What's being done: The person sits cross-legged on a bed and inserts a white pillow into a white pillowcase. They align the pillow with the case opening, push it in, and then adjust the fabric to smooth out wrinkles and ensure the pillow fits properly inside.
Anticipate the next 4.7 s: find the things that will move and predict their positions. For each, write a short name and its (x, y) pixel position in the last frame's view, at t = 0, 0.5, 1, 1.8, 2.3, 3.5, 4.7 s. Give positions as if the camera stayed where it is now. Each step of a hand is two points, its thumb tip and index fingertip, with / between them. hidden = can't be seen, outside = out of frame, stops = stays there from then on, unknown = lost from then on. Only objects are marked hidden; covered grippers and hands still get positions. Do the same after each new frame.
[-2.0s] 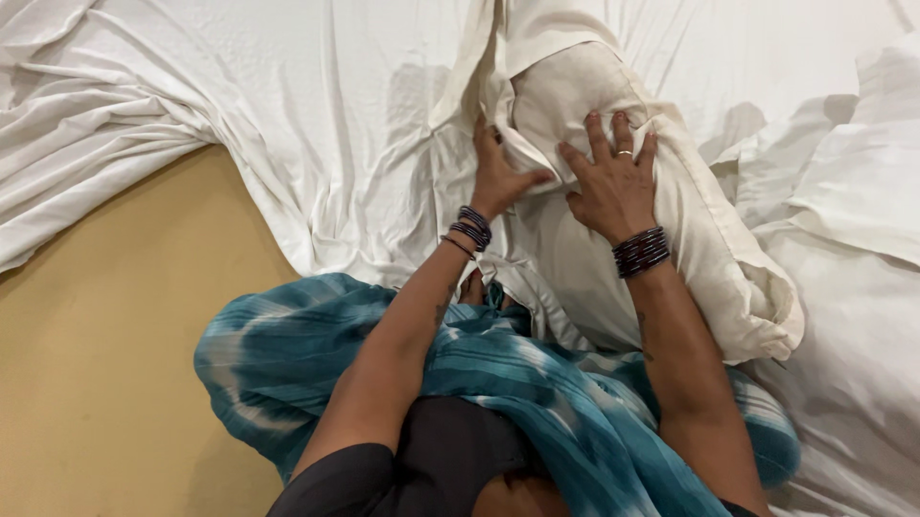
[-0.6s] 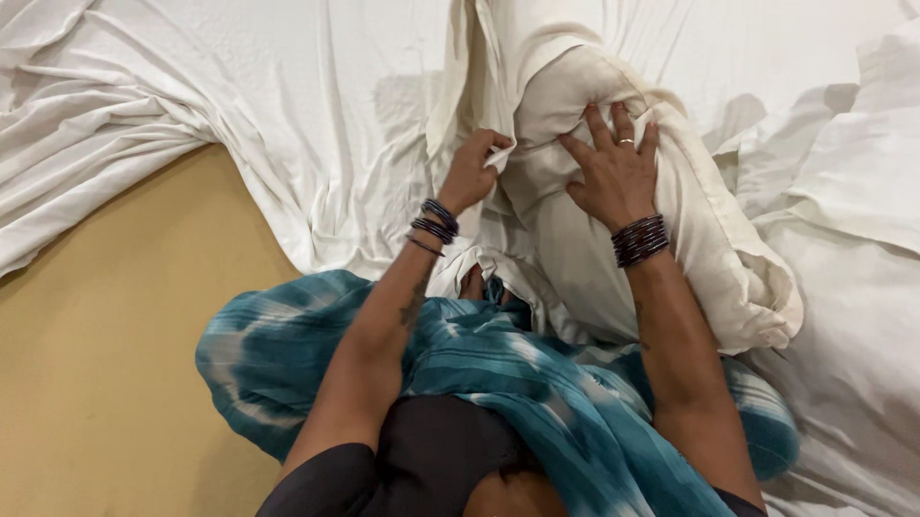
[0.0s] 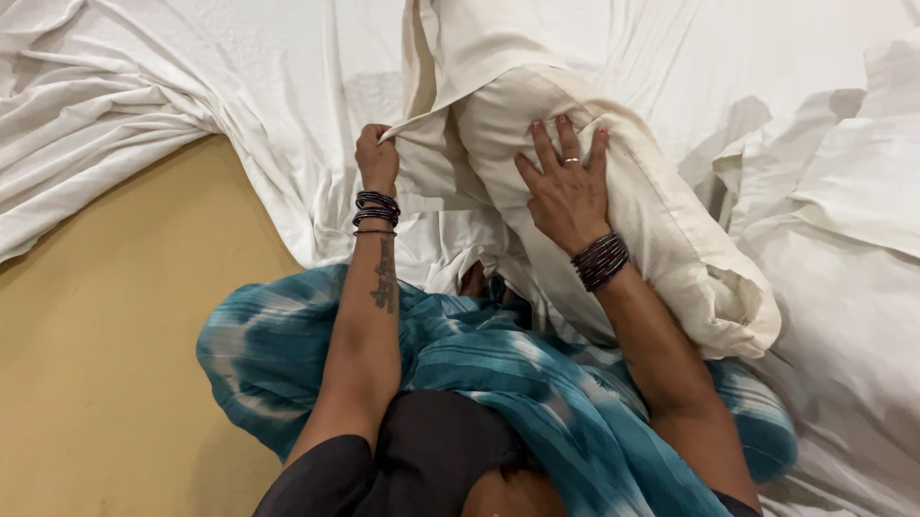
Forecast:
off-white pillow: (618, 215) (649, 212) (611, 264) (506, 244) (471, 240) stops
white pillowcase: (467, 43) (492, 41) (448, 106) (387, 14) hidden (495, 201) (423, 52)
left hand: (386, 138)/(392, 133) (500, 192)/(481, 136) (386, 51)/(383, 60) outside unknown
right hand: (539, 196)/(520, 156) (561, 185)/(566, 128) (515, 243)/(489, 219) (478, 348)/(451, 329) (469, 194)/(501, 136) (537, 236)/(530, 204) outside

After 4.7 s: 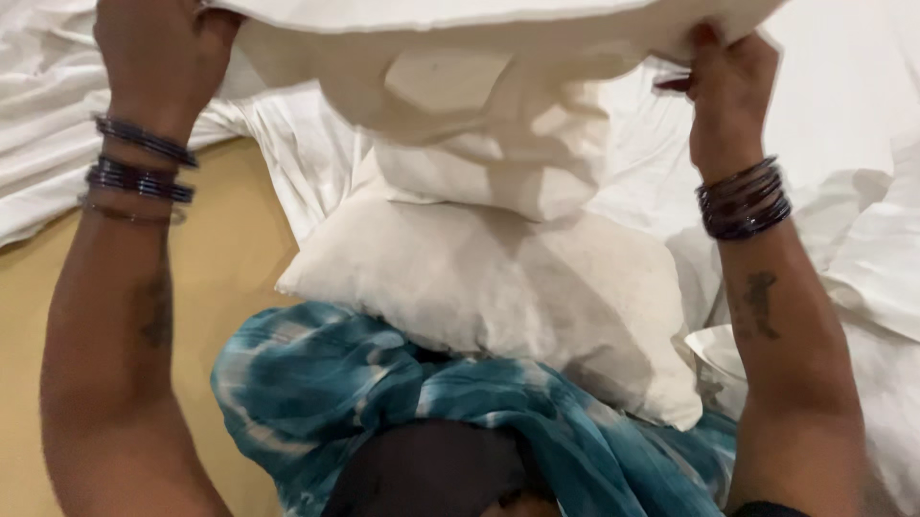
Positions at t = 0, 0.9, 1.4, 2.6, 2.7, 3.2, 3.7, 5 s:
off-white pillow: (503, 280) (503, 280) (503, 280) (510, 269) (509, 266) (503, 266) (517, 271) (560, 286)
white pillowcase: (474, 93) (458, 206) (386, 104) (423, 107) (410, 98) (355, 74) (433, 91) (426, 155)
right hand: (720, 18)/(705, 38) (535, 181)/(539, 170) (489, 110)/(483, 108) (494, 206)/(515, 170) (484, 207)/(514, 166) (511, 258)/(532, 220) (494, 240)/(517, 208) (419, 309)/(393, 280)

